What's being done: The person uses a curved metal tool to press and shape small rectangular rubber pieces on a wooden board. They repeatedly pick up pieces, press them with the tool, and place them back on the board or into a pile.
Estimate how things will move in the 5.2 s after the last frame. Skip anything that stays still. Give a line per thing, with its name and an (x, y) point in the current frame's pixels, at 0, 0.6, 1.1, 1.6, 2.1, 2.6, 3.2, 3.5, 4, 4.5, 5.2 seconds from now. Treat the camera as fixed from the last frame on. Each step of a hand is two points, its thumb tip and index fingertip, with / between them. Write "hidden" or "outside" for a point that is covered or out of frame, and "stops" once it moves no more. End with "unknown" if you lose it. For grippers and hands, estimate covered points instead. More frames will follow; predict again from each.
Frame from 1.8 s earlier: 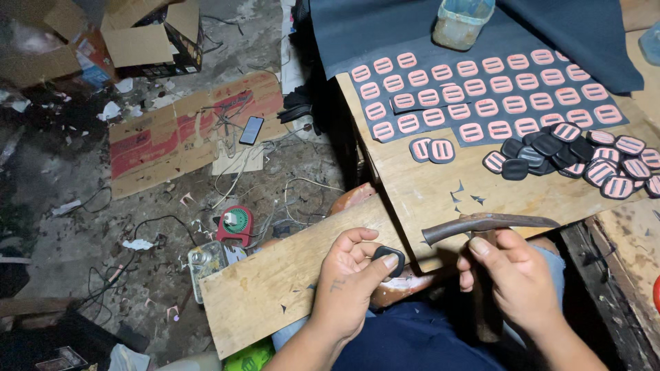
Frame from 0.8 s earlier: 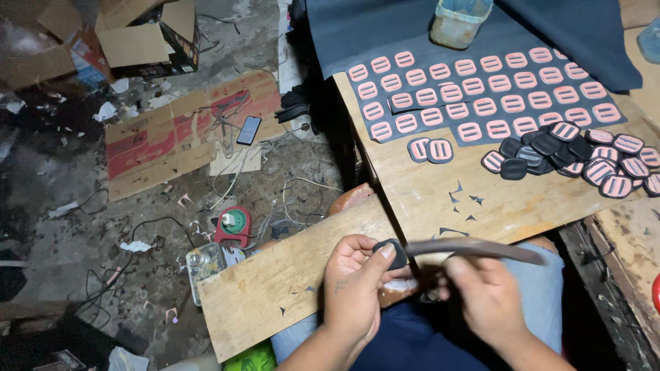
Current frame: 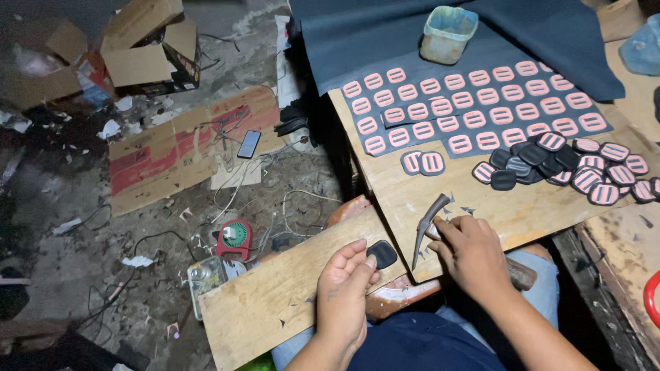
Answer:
hammer with curved metal head and wooden handle: (464, 249) (451, 245) (451, 245) (451, 245) (451, 245) (458, 250) (423, 226) (399, 151) (374, 157) (377, 151) (377, 149)
black rounded rubber piece: (382, 255) (481, 197) (522, 170) stops
pink slotted piece with black rubber backing: (432, 163) (432, 163) (429, 163) (437, 177) (408, 217) (370, 191) (375, 187) stops
left hand: (371, 261)/(367, 246) (387, 253)/(387, 241) (384, 267)/(385, 262) (388, 252)/(387, 244) (394, 231)/(385, 210) (366, 196)/(365, 187) (373, 183)/(367, 183) (374, 182)/(368, 184) (373, 185)/(366, 184) stops
right hand: (433, 245)/(435, 220) (480, 203)/(482, 195) (424, 180)/(431, 152) (424, 194)/(437, 167) (404, 223)/(404, 202) (489, 289)/(484, 242) (417, 234)/(415, 217) (397, 182)/(404, 167) (392, 188)/(402, 174) (388, 186)/(394, 170) (387, 183)/(392, 167)

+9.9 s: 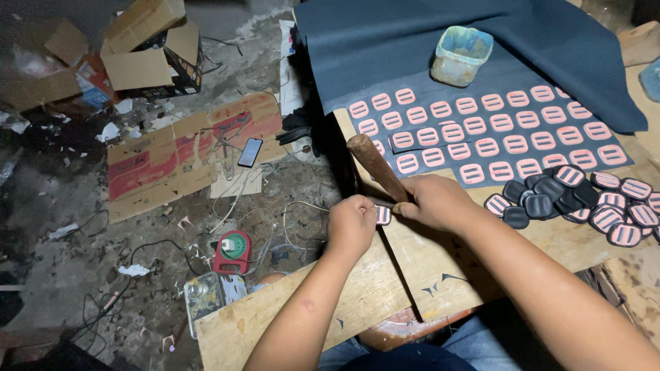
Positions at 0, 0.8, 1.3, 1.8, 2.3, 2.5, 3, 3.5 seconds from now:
hammer with curved metal head and wooden handle: (383, 173) (389, 177) (387, 180) (386, 176) (392, 180) (393, 180) (396, 175) (392, 179)

